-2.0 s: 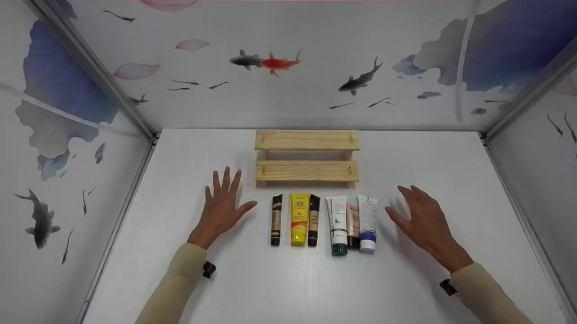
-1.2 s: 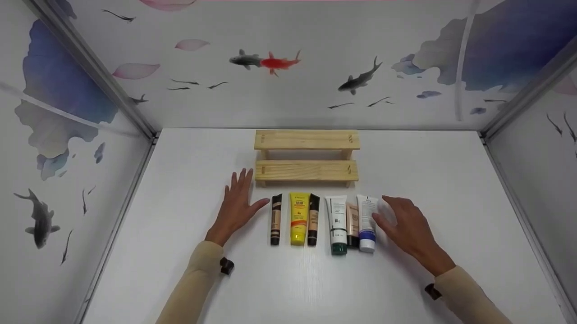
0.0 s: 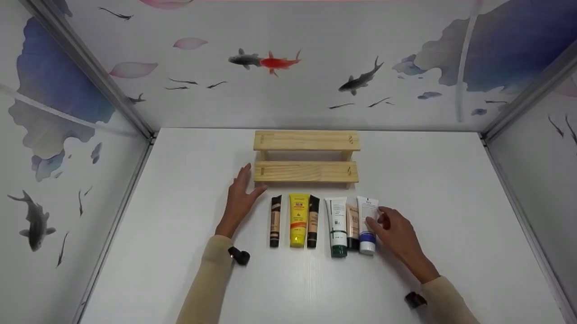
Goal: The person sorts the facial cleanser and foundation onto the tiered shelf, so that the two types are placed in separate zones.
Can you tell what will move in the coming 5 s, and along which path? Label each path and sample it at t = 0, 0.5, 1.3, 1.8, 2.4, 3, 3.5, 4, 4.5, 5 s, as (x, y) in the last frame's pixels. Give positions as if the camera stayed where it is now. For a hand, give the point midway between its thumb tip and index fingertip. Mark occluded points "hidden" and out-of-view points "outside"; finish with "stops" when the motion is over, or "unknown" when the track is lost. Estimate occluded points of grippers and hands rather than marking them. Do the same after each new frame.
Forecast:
white tube with blue band: (367, 225) (367, 225) (368, 224) (368, 224) (370, 223) (378, 210) (385, 198) (384, 195) (381, 185) (379, 174)
right hand: (376, 214) (376, 215) (373, 215) (370, 219) (374, 219) (383, 207) (391, 195) (391, 192) (386, 183) (383, 173)

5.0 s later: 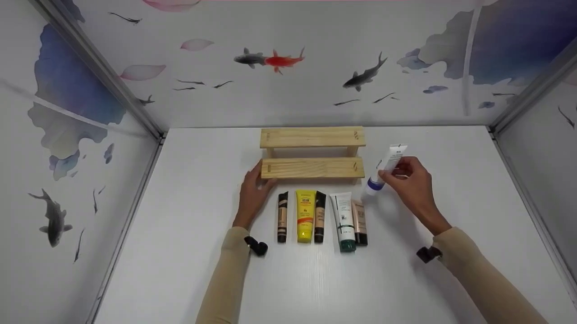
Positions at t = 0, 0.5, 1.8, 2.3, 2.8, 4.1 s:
white tube with blue band: (385, 168) (384, 160) (361, 136) (352, 131) (340, 125) (305, 116)
right hand: (389, 168) (387, 159) (365, 136) (356, 131) (344, 126) (310, 118)

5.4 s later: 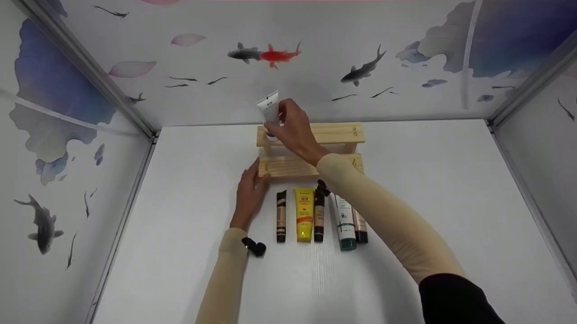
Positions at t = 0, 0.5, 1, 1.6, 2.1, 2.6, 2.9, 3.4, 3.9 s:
right hand: (274, 117) (275, 116) (285, 121) (305, 134) (324, 147) (340, 163) (349, 171) (356, 181) (361, 192)

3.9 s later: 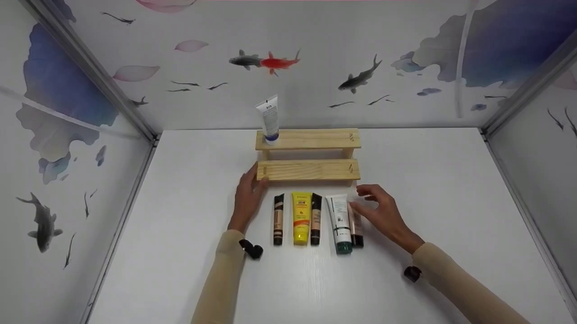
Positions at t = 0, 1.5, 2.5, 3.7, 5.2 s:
short beige foundation tube with black cap: (356, 225) (355, 225) (360, 224) (369, 193) (351, 169)
right hand: (357, 197) (355, 211) (361, 209) (377, 183) (356, 159)

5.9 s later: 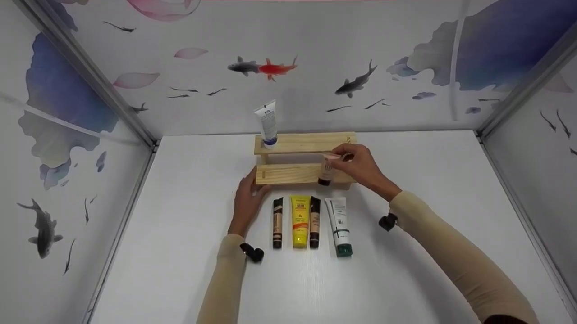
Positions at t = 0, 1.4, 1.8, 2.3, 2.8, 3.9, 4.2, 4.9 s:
short beige foundation tube with black cap: (327, 169) (293, 167) (285, 164) (275, 165) (270, 164) stops
right hand: (332, 161) (295, 159) (286, 157) (277, 158) (270, 157) (276, 157) (283, 159) (306, 166)

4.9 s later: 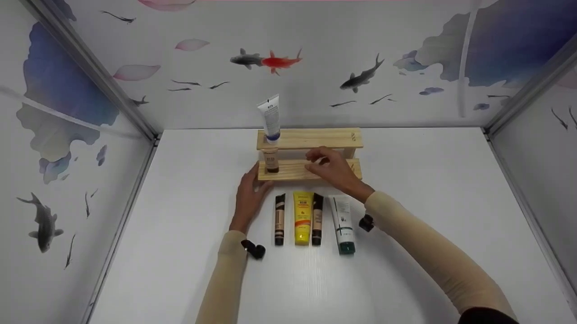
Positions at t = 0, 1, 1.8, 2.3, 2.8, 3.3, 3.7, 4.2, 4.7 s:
right hand: (309, 162) (346, 167) (351, 185) (352, 195) (353, 204) (353, 211) (351, 213) (346, 214) (343, 217)

